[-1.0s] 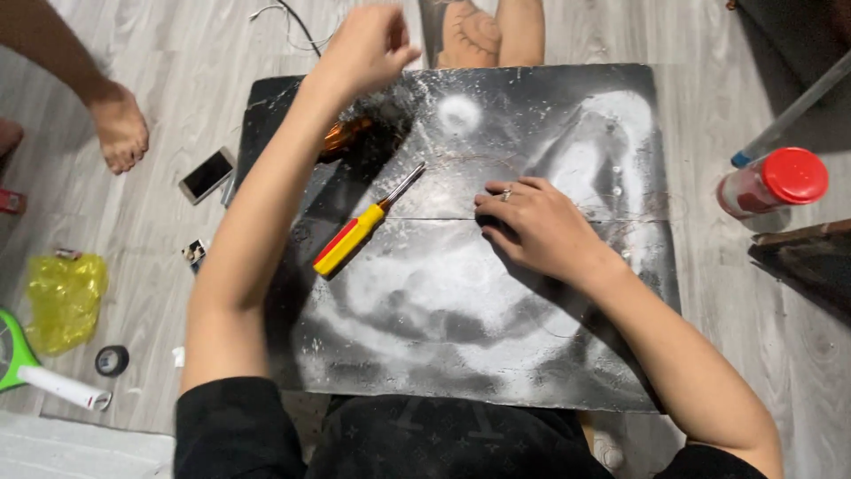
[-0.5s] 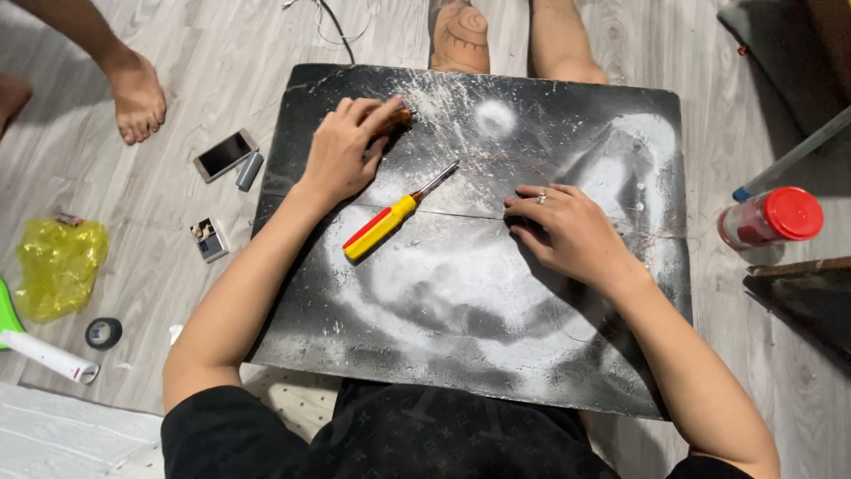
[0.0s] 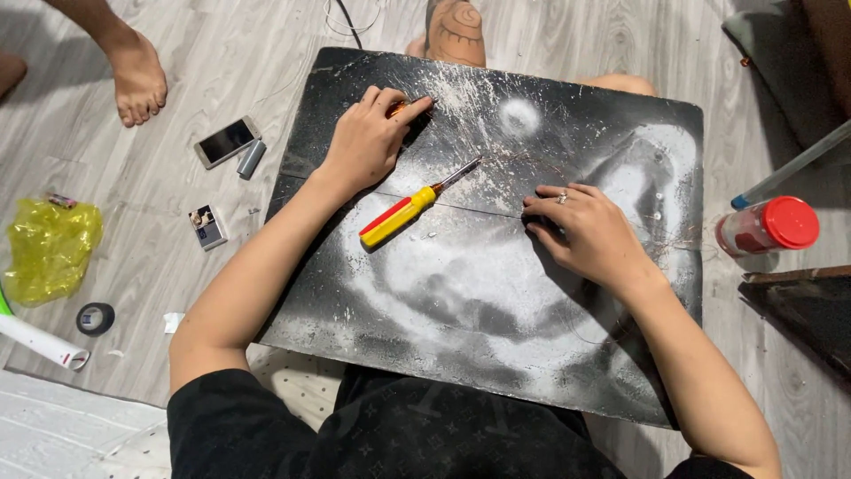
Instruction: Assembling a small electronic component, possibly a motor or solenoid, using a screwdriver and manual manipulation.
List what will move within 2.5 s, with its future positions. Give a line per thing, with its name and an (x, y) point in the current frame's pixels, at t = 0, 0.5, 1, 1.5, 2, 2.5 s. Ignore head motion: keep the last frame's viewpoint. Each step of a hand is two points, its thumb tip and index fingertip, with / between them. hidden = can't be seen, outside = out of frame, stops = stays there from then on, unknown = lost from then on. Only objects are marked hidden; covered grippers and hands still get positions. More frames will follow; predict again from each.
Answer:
orange cylindrical tool with black tip: (402, 110) (402, 110) (400, 96) (461, 190) (463, 207) (491, 267)
left hand: (405, 125)/(430, 97) (404, 126)/(420, 99) (403, 109)/(412, 85) (451, 198)/(476, 182) (456, 226)/(471, 208) (478, 275)/(500, 250)
right hand: (533, 225)/(527, 211) (537, 223)/(527, 207) (541, 217)/(530, 214) (511, 249)/(519, 208) (499, 270)/(480, 267) (509, 237)/(501, 233)

